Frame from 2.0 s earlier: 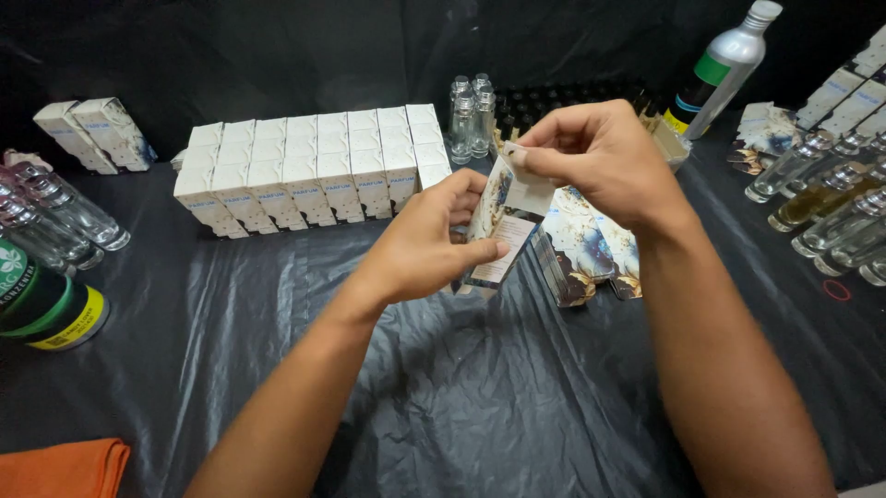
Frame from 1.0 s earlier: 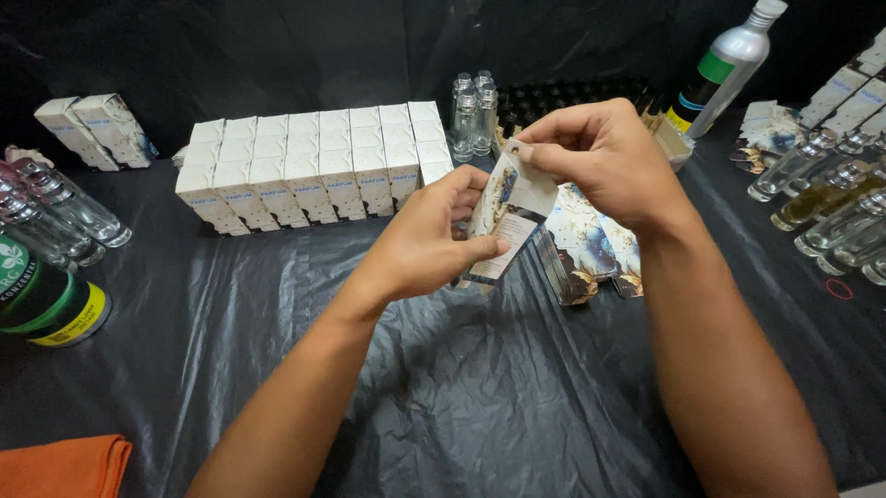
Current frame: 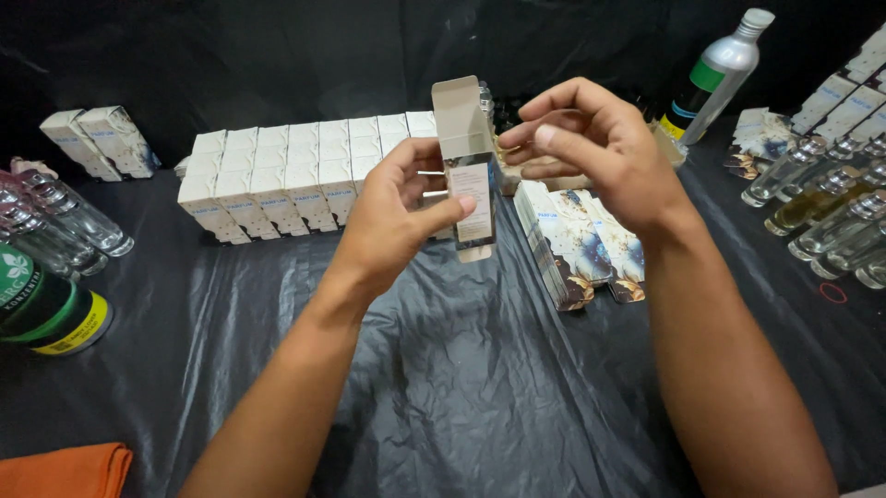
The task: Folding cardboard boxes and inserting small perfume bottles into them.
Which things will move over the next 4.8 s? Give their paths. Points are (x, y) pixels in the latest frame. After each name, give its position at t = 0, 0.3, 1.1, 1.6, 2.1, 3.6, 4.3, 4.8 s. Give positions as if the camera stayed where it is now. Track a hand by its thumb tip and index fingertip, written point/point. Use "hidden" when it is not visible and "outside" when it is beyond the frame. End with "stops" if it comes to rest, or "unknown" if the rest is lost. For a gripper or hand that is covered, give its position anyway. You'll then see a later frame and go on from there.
printed cardboard perfume box: (469, 180) (438, 151) (513, 242) (510, 238) (510, 241) (509, 245) (509, 241) (501, 198)
left hand: (474, 202)/(461, 149) (442, 167)/(410, 134) (510, 281)/(510, 204) (512, 272)/(516, 219) (515, 275)/(508, 225) (514, 276)/(506, 231) (515, 272)/(511, 227) (509, 234)/(470, 140)
right hand: (537, 136)/(525, 120) (508, 205)/(507, 153) (515, 268)/(498, 161) (528, 137)/(518, 149) (536, 165)/(513, 151) (513, 169)/(513, 169) (520, 189)/(515, 159) (557, 120)/(564, 110)

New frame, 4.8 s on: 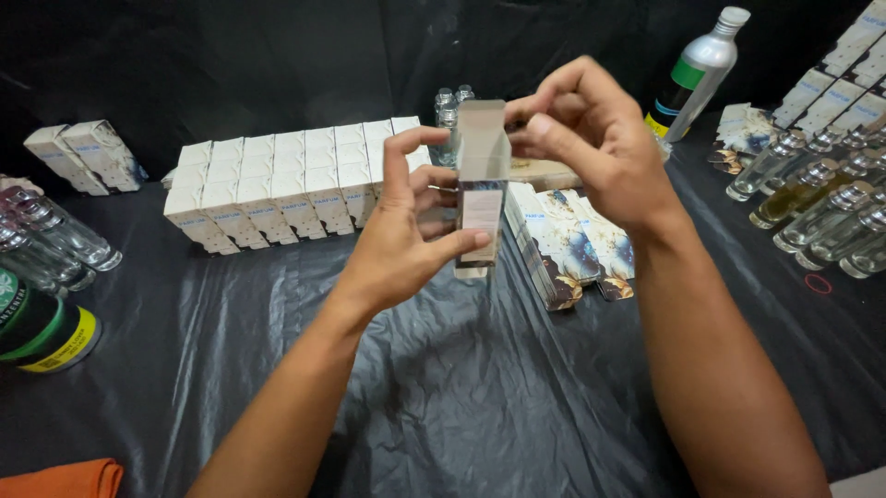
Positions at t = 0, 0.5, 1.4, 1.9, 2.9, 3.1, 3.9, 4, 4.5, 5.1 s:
printed cardboard perfume box: (480, 201) (481, 200) (480, 218) (478, 225) (481, 244) (483, 251) (492, 245) (492, 245) (484, 247) (479, 259)
small black-capped perfume bottle: hidden hidden hidden hidden (546, 137) (546, 137) (538, 149) (549, 147) (508, 173) (480, 234)
left hand: (490, 235)/(447, 144) (490, 233)/(480, 163) (487, 241)/(459, 171) (489, 238)/(471, 174) (495, 280)/(479, 239) (496, 283)/(476, 249) (501, 284)/(479, 216) (498, 279)/(484, 216) (490, 270)/(467, 210) (489, 270)/(463, 203)
right hand: (530, 123)/(537, 112) (512, 156)/(504, 151) (495, 166)/(493, 159) (499, 194)/(489, 176) (569, 97)/(575, 98) (563, 122)/(558, 111) (541, 144)/(534, 130) (556, 134)/(549, 126) (530, 154)/(522, 132) (478, 242)/(475, 242)

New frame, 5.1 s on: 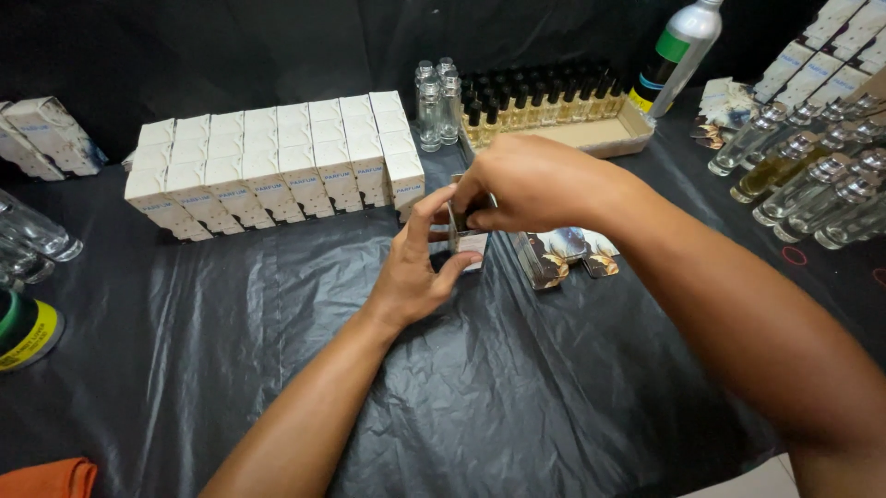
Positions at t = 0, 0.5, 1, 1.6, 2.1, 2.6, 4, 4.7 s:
printed cardboard perfume box: (469, 241) (469, 242) (470, 230) (471, 231) (467, 234) (465, 234) (408, 216) (368, 192)
left hand: (479, 252)/(451, 182) (478, 250)/(448, 179) (474, 250)/(444, 192) (473, 245)/(471, 214) (471, 238)/(453, 213) (472, 240)/(459, 211) (411, 224)/(402, 193) (374, 195)/(358, 170)
right hand: (468, 223)/(465, 223) (474, 228)/(462, 239) (503, 228)/(491, 198) (495, 192)/(490, 165) (479, 218)/(475, 199) (480, 225)/(482, 216) (551, 86)/(545, 141) (396, 209)/(402, 151)

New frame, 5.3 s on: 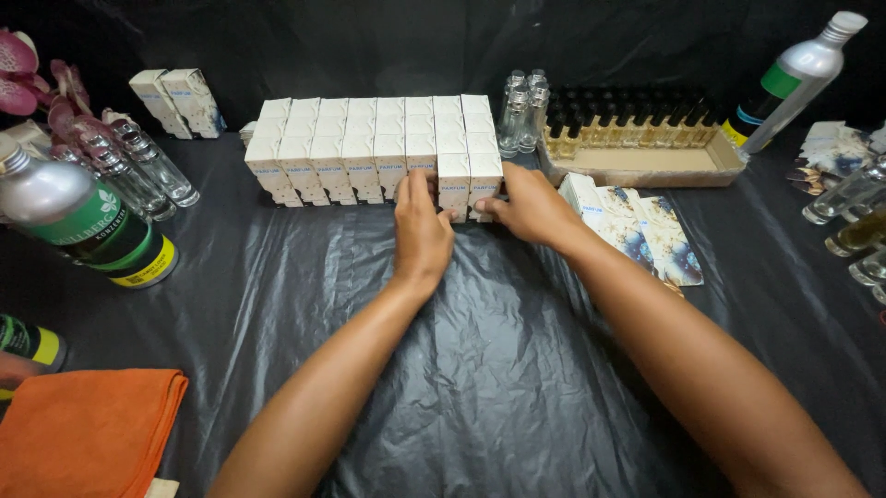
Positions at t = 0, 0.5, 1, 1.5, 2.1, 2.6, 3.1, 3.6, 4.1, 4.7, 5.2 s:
printed cardboard perfume box: (666, 239) (666, 239) (666, 239) (688, 249) (743, 186) (651, 127) (584, 126) (541, 136) (536, 145) (524, 125) (529, 131)
left hand: (451, 212)/(434, 176) (458, 212)/(428, 175) (482, 201)/(460, 202) (581, 250)/(564, 247) (623, 227)/(606, 216) (620, 181)/(571, 130) (545, 156)/(549, 130) (511, 155)/(509, 160) (523, 164)/(516, 153) (504, 142)/(473, 123) (538, 167)/(510, 116)
right hand: (476, 202)/(491, 182) (487, 214)/(496, 173) (657, 193)/(666, 187) (659, 248)/(684, 239) (728, 191)/(746, 182) (568, 209)/(575, 119) (553, 166)/(597, 75) (517, 177)/(542, 152) (549, 174)/(548, 168) (526, 165)/(560, 144) (525, 173)/(552, 152)

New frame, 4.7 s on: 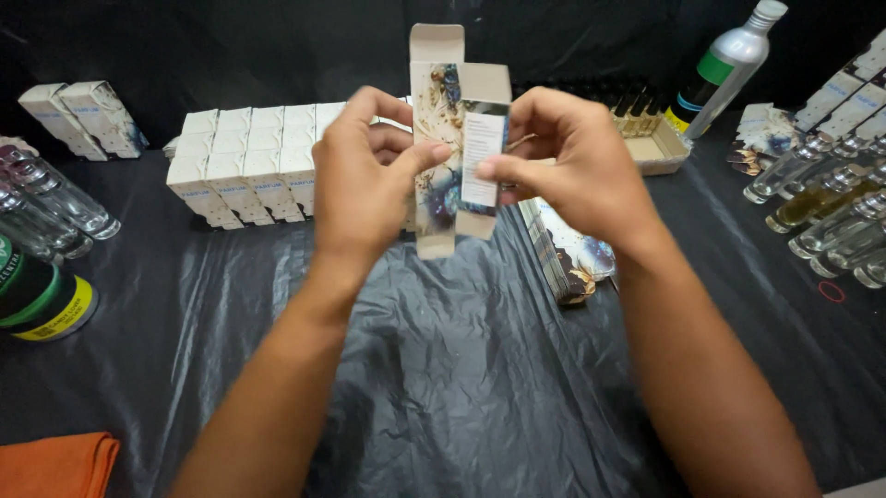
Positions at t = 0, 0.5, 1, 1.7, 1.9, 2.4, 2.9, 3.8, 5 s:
printed cardboard perfume box: (455, 145) (464, 151) (501, 194) (501, 211) (505, 211) (502, 211) (501, 211) (504, 208) (508, 218)
left hand: (450, 150)/(414, 131) (487, 174)/(453, 121) (502, 233)/(496, 182) (503, 244)/(498, 194) (504, 248)/(501, 196) (503, 244)/(498, 192) (500, 244)/(500, 190) (501, 242)/(498, 194) (512, 256)/(504, 208)
right hand: (474, 173)/(508, 148) (475, 181)/(501, 156) (546, 77)/(519, 97) (536, 148)/(509, 131) (515, 145)/(511, 138) (539, 150)/(505, 132) (540, 153)/(507, 132) (525, 134)/(514, 122) (574, 85)/(532, 125)

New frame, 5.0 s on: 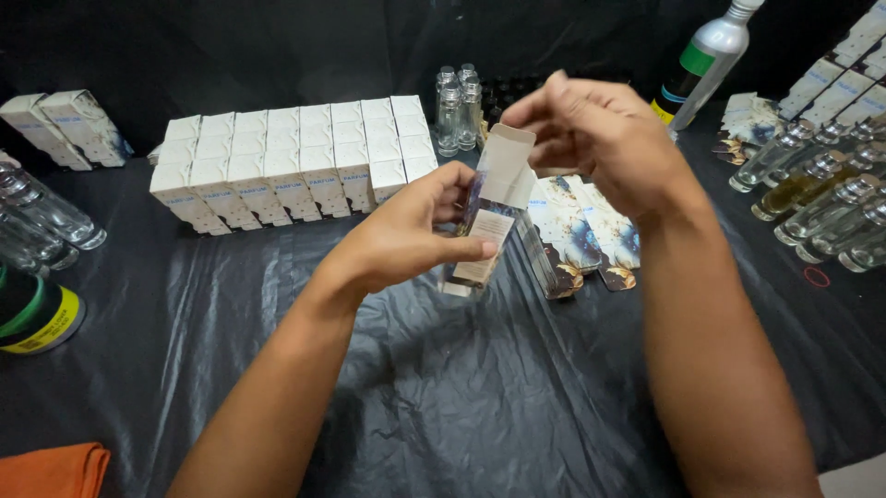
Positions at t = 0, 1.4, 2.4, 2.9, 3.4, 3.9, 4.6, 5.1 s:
printed cardboard perfume box: (489, 214) (497, 225) (494, 226) (494, 225) (479, 177) (486, 178) (492, 193) (486, 201)
left hand: (495, 252)/(487, 204) (510, 251)/(492, 200) (506, 253)/(489, 205) (508, 252)/(491, 204) (492, 211)/(459, 137) (495, 227)/(464, 133) (502, 220)/(496, 156) (497, 217)/(474, 155)
right hand: (549, 80)/(511, 121) (530, 157)/(496, 143) (510, 151)/(497, 151) (507, 169)/(504, 143) (524, 130)/(529, 116) (510, 140)/(507, 106) (520, 130)/(515, 78) (503, 154)/(507, 132)

